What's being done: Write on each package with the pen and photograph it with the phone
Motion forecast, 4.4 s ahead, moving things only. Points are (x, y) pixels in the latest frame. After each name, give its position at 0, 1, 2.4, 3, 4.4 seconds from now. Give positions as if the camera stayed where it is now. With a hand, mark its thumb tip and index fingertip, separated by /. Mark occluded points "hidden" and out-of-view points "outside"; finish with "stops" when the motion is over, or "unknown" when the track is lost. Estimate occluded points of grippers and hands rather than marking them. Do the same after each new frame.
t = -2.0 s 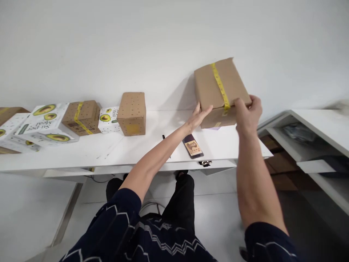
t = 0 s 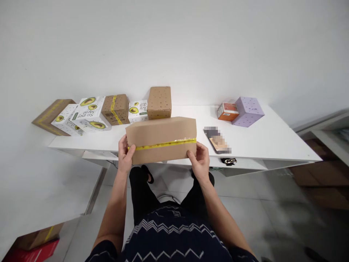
large plain cardboard box with yellow tape: (161, 140) (165, 134) stops
black pen: hidden hidden (183, 123) (179, 124) (207, 127)
left hand: (134, 144)/(126, 133) (164, 153)/(161, 140) (172, 149)/(165, 136) (173, 149)/(167, 136) (173, 148)/(167, 135)
right hand: (189, 152)/(194, 144) (193, 147)/(193, 145) (170, 126)/(169, 127) (168, 128)/(168, 131) (200, 133)/(202, 137)

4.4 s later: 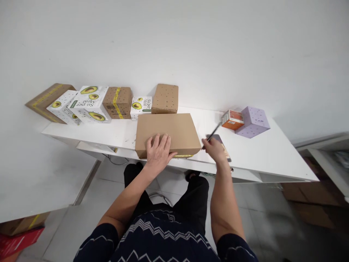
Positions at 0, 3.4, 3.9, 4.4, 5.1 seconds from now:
smartphone: (221, 146) (174, 149) (199, 152) (220, 148) (217, 144)
right hand: (204, 139)/(205, 143) (182, 139)/(162, 138) (209, 144)/(187, 137) (215, 151)/(221, 146) (201, 150)/(194, 142)

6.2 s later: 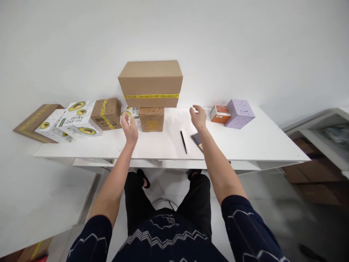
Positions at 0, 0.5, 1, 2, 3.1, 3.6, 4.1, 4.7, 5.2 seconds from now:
black pen: (183, 142) (183, 142) (183, 142) (184, 140) (189, 137) stops
small orange box: (220, 114) (219, 112) (212, 113) (160, 145) (160, 144) (153, 145) stops
left hand: (132, 117)/(127, 113) (159, 149)/(158, 145) (159, 151)/(159, 146) (161, 155)/(151, 140) (163, 155)/(148, 136) (160, 153)/(150, 131) (158, 157)/(142, 137) (157, 158)/(144, 138) (158, 157)/(144, 139)
right hand: (192, 108)/(193, 106) (212, 115)/(222, 111) (208, 114)/(217, 112) (183, 143)/(185, 139) (188, 138)/(189, 140) (188, 138)/(189, 140) (188, 138)/(191, 140) (187, 138)/(192, 141) (188, 137)/(193, 142)

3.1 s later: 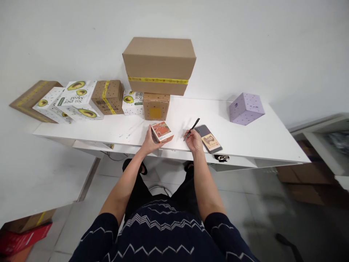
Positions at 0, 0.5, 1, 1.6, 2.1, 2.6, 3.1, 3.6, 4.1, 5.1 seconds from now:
small orange box: (162, 132) (155, 133) (154, 133) (154, 134) (154, 135) (157, 137) (155, 133) (156, 133) (156, 133) (155, 130)
left hand: (164, 144)/(149, 124) (161, 142)/(153, 119) (158, 145)/(143, 124) (157, 146)/(146, 126) (158, 146)/(145, 126) (153, 143)/(152, 133) (155, 142)/(148, 124) (161, 142)/(147, 122) (157, 144)/(143, 123) (161, 140)/(147, 121)
right hand: (190, 129)/(192, 132) (191, 129)/(192, 131) (191, 129)/(193, 132) (190, 130)/(194, 133) (191, 128)/(195, 134) (192, 129)/(196, 133) (193, 129)/(196, 134) (193, 128)/(196, 134) (193, 129)/(195, 134) (183, 128)/(184, 127)

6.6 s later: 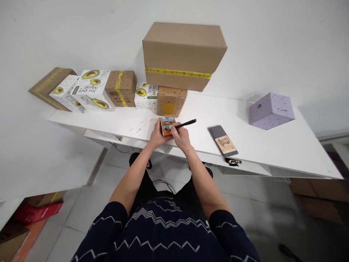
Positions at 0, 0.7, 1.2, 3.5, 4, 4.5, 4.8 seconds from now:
black pen: (183, 124) (192, 129) stops
smartphone: (222, 141) (222, 141) (220, 139) (169, 146) (169, 146) (181, 148) (211, 138)
right hand: (171, 126)/(172, 129) (188, 131)/(193, 133) (214, 144)/(224, 136) (177, 140)/(160, 140) (176, 141)/(159, 142) (190, 142)/(175, 140) (206, 142)/(210, 138)

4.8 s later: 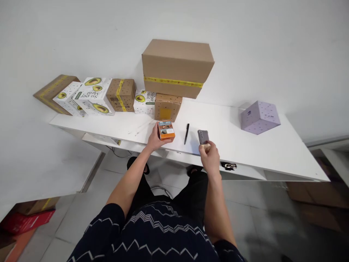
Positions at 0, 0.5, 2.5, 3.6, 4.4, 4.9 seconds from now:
small orange box: (166, 131) (166, 131) (186, 105) stops
purple patterned box: (260, 117) (260, 117) (261, 116) (166, 134) (164, 132) (164, 129)
left hand: (170, 141)/(158, 121) (170, 141)/(158, 122) (170, 138)/(166, 127) (147, 133)/(151, 123) (149, 125)/(153, 127) (143, 129)/(153, 123)
right hand: (201, 146)/(205, 141) (195, 142)/(202, 137) (258, 132)/(277, 125) (175, 145)/(176, 136) (178, 143)/(175, 138) (174, 144)/(175, 136)

